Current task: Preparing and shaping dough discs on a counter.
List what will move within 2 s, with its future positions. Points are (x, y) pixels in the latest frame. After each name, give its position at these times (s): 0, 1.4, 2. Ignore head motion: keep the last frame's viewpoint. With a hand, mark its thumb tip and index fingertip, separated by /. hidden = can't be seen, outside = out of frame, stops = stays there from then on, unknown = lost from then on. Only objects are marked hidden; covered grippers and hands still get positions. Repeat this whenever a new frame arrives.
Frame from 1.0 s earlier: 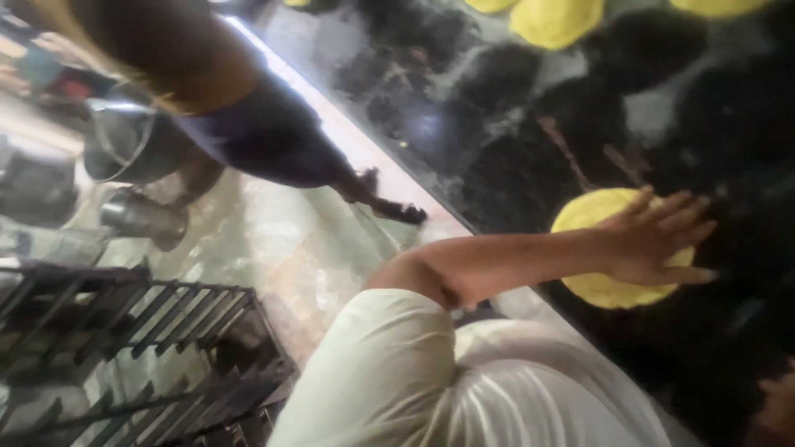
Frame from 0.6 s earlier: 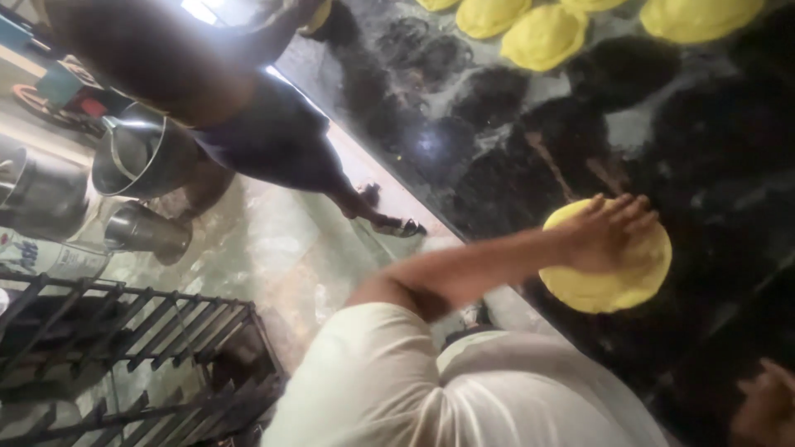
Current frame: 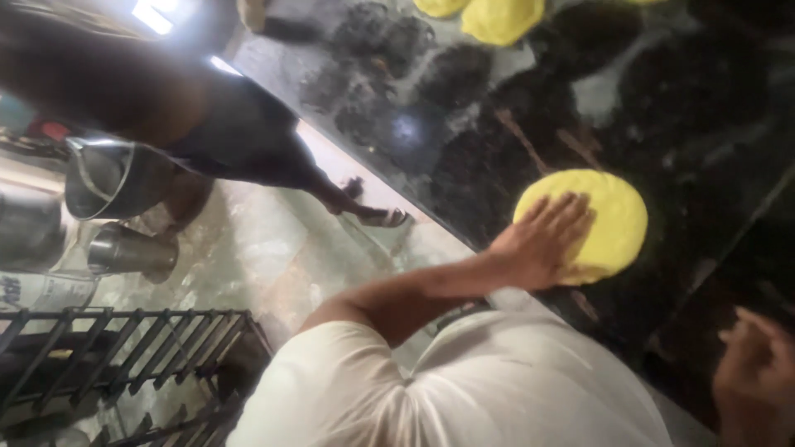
flat yellow dough disc: (580, 227) (578, 270) (583, 270)
left hand: (589, 267)/(592, 210) (627, 289)/(639, 240) (527, 233)/(535, 196)
right hand: (742, 339)/(740, 332) (723, 362)/(728, 355) (619, 254)/(645, 262)

